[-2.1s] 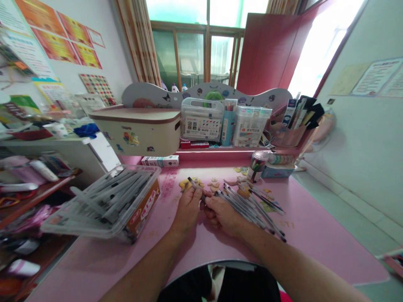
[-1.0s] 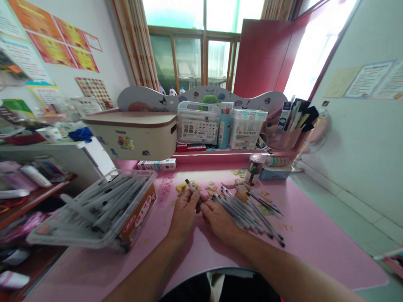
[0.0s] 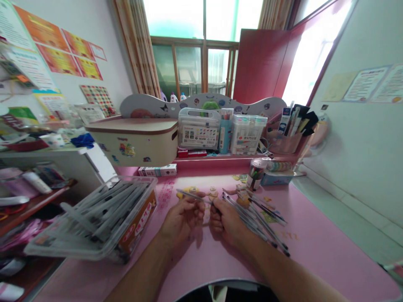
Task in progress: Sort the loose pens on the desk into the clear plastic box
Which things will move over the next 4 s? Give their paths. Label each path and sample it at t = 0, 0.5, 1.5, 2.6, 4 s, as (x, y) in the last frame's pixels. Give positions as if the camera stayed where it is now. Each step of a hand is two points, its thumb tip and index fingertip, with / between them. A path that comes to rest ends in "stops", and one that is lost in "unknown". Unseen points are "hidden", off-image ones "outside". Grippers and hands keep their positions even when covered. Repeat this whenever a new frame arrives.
gray gel pen with black tip: (194, 196) (189, 197) (191, 199) (180, 218) (200, 219)
left hand: (199, 206)/(203, 198) (196, 193)/(198, 198) (197, 196)/(199, 201) (173, 196)/(172, 193) (206, 213)/(206, 206)
right hand: (211, 198)/(214, 212) (207, 202)/(208, 207) (204, 206)/(204, 215) (208, 258)/(208, 260) (206, 217)/(200, 212)

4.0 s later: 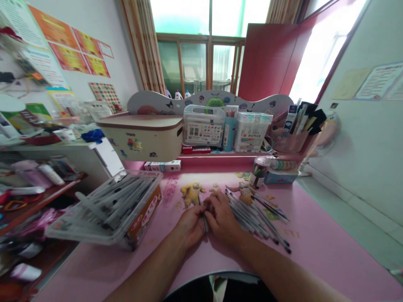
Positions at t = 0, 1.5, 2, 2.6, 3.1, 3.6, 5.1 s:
right hand: (209, 212)/(203, 206) (214, 210)/(208, 200) (213, 213)/(206, 204) (203, 224)/(196, 220) (265, 209)/(265, 211) (271, 217)/(269, 219) (204, 202)/(206, 205)

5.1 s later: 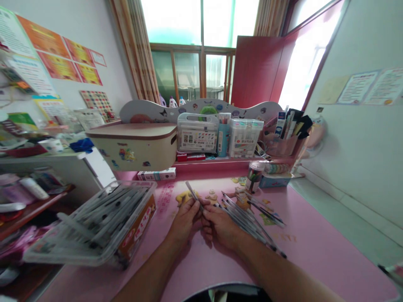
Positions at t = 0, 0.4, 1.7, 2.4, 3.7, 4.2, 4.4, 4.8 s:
gray gel pen with black tip: (194, 196) (193, 209) (193, 198) (192, 198) (188, 199) stops
left hand: (203, 201)/(204, 202) (198, 199)/(198, 205) (203, 203)/(205, 204) (199, 200)/(201, 201) (199, 199)/(198, 199) stops
right hand: (200, 211)/(202, 213) (199, 211)/(197, 215) (198, 212)/(200, 221) (197, 210)/(198, 217) (204, 204)/(205, 218) (203, 204)/(207, 216) (202, 205)/(207, 214) (205, 203)/(205, 217)

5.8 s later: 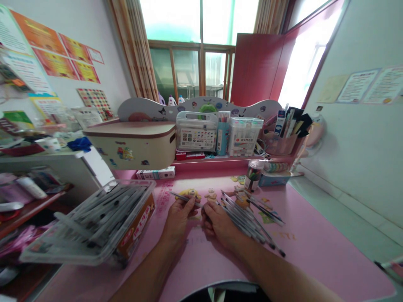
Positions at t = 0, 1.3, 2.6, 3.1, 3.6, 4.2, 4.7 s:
gray gel pen with black tip: (186, 199) (185, 199) (187, 200) (186, 216) (189, 215) (189, 217) (199, 222)
left hand: (197, 198)/(195, 199) (196, 197)/(194, 199) (194, 196)/(192, 200) (180, 195)/(182, 192) (181, 204)/(182, 193) (191, 201)/(194, 201) (198, 203)/(204, 202)
right hand: (202, 204)/(204, 212) (201, 208)/(205, 213) (203, 220)/(204, 213) (206, 245)/(205, 245) (204, 247)/(208, 243) (207, 221)/(205, 210) (208, 214)/(200, 204)

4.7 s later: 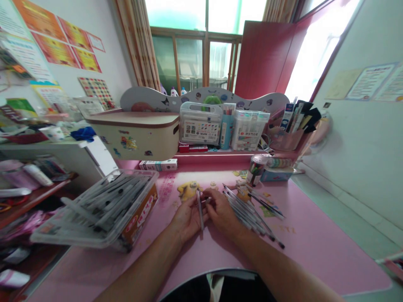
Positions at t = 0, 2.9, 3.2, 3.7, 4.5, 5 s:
left hand: (199, 195)/(206, 194) (163, 173)/(165, 165) (213, 206)/(219, 203) (223, 210)/(227, 211) (199, 189)/(200, 192) (198, 187)/(197, 186)
right hand: (209, 206)/(202, 196) (205, 206)/(196, 205) (243, 187)/(242, 192) (263, 213)/(263, 219) (206, 199)/(207, 203) (201, 204)/(201, 211)

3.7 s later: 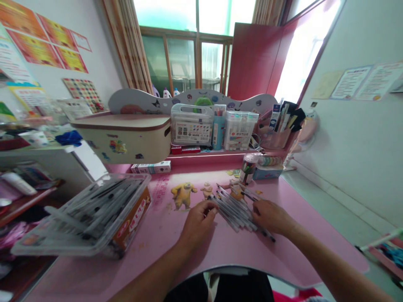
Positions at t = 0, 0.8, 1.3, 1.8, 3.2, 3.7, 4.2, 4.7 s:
gray gel pen with black tip: hidden (189, 193) (187, 192) (184, 211) (187, 190) (190, 189) (195, 187) (186, 192)
left hand: (216, 210)/(220, 210) (193, 190)/(194, 193) (191, 189)/(190, 187) (197, 194)/(202, 190) (196, 191)/(200, 200) (186, 192)/(192, 187) (190, 195)/(186, 178) (193, 189)/(191, 191)
right hand: (256, 211)/(256, 216) (200, 199)/(200, 204) (195, 205)/(195, 212) (201, 205)/(195, 204) (194, 203)/(195, 207) (200, 197)/(200, 210) stops

